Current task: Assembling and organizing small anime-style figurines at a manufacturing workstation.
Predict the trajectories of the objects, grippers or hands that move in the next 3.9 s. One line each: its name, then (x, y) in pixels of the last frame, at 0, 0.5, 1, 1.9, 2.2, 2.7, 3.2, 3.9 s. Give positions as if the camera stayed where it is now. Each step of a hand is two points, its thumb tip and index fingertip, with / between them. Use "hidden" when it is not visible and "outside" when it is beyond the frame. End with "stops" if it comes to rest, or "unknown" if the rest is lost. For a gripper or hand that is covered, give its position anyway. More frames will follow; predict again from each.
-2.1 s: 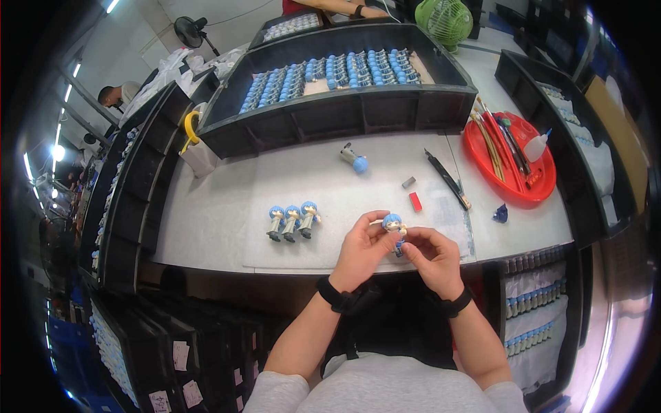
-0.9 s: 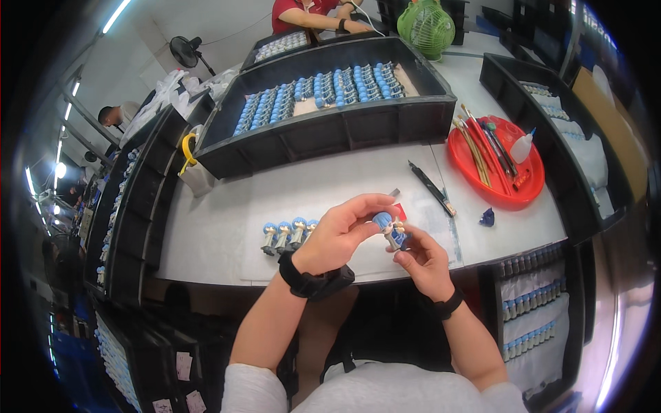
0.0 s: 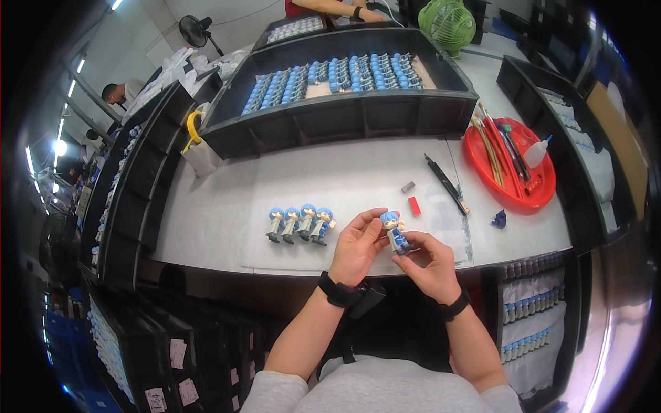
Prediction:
blue-haired figurine: (396, 231) (373, 232) (344, 237) hidden hidden hidden hidden hidden
bunch of blue-haired figurines: (291, 223) (291, 223) (305, 231) (336, 263) (334, 262) (131, 109) (145, 139) (156, 143)
left hand: (375, 219)/(386, 210) (378, 242)/(371, 217) (331, 234)/(287, 202) (364, 286)/(340, 250) (359, 285)/(341, 249) (142, 136)/(137, 102) (156, 146)/(151, 134) (162, 148)/(153, 138)
right hand: (397, 258)/(403, 236) (402, 266)/(409, 238) (403, 267)/(408, 241) (424, 290)/(417, 285) (422, 286)/(416, 281) (404, 287)/(415, 255) (396, 288)/(417, 261) (382, 254)/(400, 233)

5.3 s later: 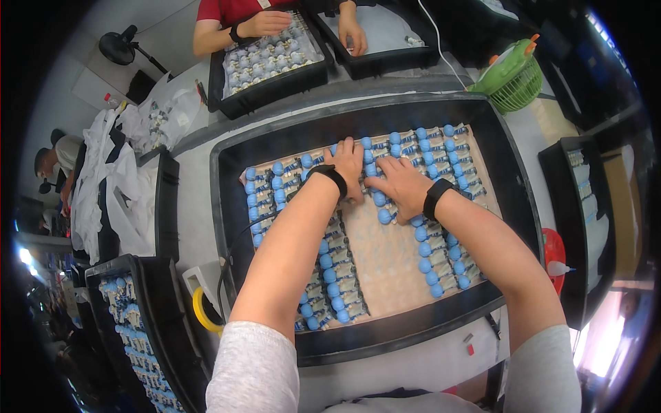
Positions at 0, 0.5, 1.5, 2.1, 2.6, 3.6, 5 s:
bunch of blue-haired figurines: (386, 194) (388, 199) (468, 294) (431, 338) (423, 361) stops
bunch of blue-haired figurines: (346, 170) (349, 176) (353, 163) (408, 366) (385, 341) (390, 375) (390, 375)
pair of blue-haired figurines: (374, 149) (374, 149) (374, 149) (374, 149) (374, 149) (375, 172) (451, 351)
bunch of blue-haired figurines: (344, 289) (344, 289) (344, 289) (344, 289) (344, 289) (349, 297) (349, 303)
left hand: (356, 199)/(360, 148) (359, 199)/(363, 153) (359, 189)/(366, 154) (398, 391)/(424, 369) (394, 363)/(402, 339) (360, 323)/(363, 277) (367, 314)/(359, 286)
right hand: (401, 215)/(371, 184) (403, 216)/(375, 193) (466, 316)/(481, 305) (441, 356)/(440, 345) (456, 252)/(448, 231) (384, 176)/(377, 170) (440, 277)/(435, 263)

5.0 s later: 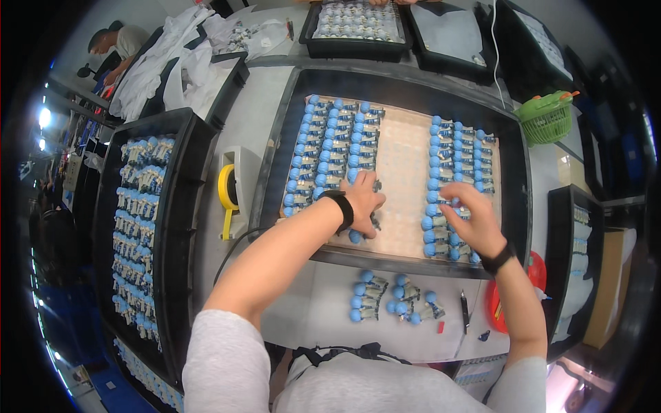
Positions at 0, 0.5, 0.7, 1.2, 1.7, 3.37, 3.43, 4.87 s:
bunch of blue-haired figurines: (360, 212) (334, 292) (333, 286) (339, 287) stops
bunch of blue-haired figurines: (362, 151) (366, 160) (363, 159) (369, 166) (379, 157) (424, 295) (424, 295) hidden
left hand: (367, 236)/(370, 209) (337, 342)/(352, 322) (348, 313)/(356, 303) (356, 324)/(372, 297) (355, 325)/(369, 291) (367, 123)/(369, 105) (367, 115)/(368, 97) (361, 353)/(357, 343)
right hand: (444, 213)/(444, 197) (372, 186)/(361, 145) (373, 183)/(365, 147) (378, 189)/(379, 168) (389, 187)/(394, 166) (427, 333)/(438, 317) (429, 331)/(440, 315) (434, 339)/(439, 329)

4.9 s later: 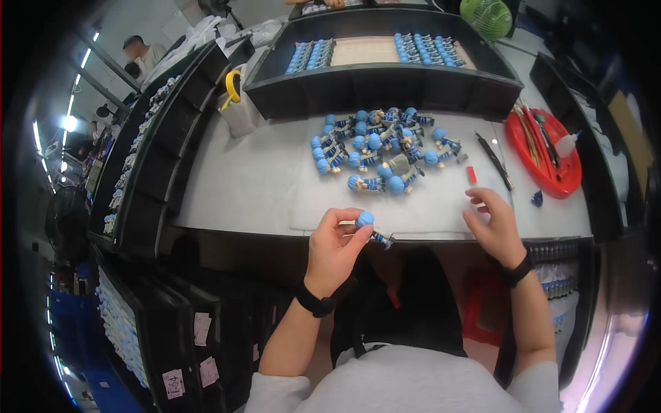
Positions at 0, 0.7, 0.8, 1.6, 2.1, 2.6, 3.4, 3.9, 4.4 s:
blue-haired figurine: (373, 229) (454, 219) stops
small red eraser block: (471, 176) (492, 183) (496, 190) (465, 211) (468, 209) (471, 208) (475, 203) (466, 208) (468, 201)
left hand: (369, 231)/(362, 215) (456, 236)/(452, 213) (455, 235)/(452, 214) (455, 233)/(452, 218) (456, 231)/(454, 217) (454, 235)/(455, 219) (456, 235)/(456, 219) (459, 233)/(457, 219) (460, 230)/(458, 216)
right hand: (470, 216)/(471, 196) (491, 186)/(489, 178) (494, 195)/(493, 185) (470, 211)/(469, 206) (474, 208)/(473, 204) (474, 213)/(473, 207) (478, 209)/(477, 205) (471, 207)/(476, 201) (476, 202)/(488, 202)

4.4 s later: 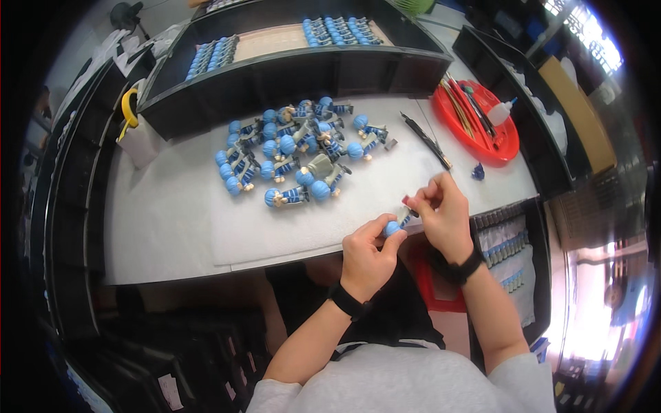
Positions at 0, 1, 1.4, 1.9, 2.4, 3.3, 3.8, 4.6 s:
blue-haired figurine: (398, 224) (415, 254) (416, 251) (400, 229) (388, 193) (380, 165) (382, 188) (385, 207)
small red eraser block: (407, 200) (426, 232) (434, 211) (437, 186) (438, 162) stops
left hand: (403, 232)/(398, 218) (422, 252)/(417, 236) (419, 251)/(414, 235) (376, 216)/(378, 202) (361, 189)/(367, 172) (342, 161)/(345, 147) (351, 185)/(350, 168) unknown
right hand: (414, 198)/(429, 196) (433, 222)/(451, 222) (441, 209)/(456, 206) (433, 165)/(440, 156) (387, 219)/(391, 192) (374, 195)/(380, 170) (375, 220)/(382, 192) (380, 239)/(386, 213)

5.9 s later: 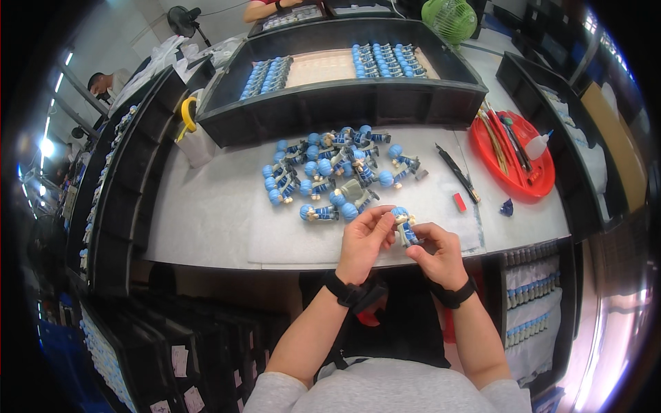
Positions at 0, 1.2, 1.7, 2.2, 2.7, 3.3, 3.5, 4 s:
blue-haired figurine: (404, 226) (292, 227) (287, 228) (282, 230) stops
blue-haired figurine: (318, 213) (318, 213) (316, 217) (379, 256) (377, 255) (345, 241) (335, 236) (308, 223)
blue-haired figurine: (356, 206) (356, 206) (356, 206) (356, 206) (356, 206) (356, 206) (356, 206) (399, 228)
left hand: (390, 216)/(396, 208) (303, 231)/(295, 218) (309, 227)/(307, 208) (361, 241)/(365, 234) (360, 244)/(372, 231) (318, 226)/(304, 208) (339, 222)/(327, 204) (381, 233)/(384, 220)
right hand: (404, 252)/(410, 232) (426, 243)/(419, 236) (426, 242)/(418, 237) (387, 281)/(384, 254) (381, 281)/(392, 254) (409, 240)/(415, 219) (412, 234)/(418, 219) (405, 244)/(416, 215)

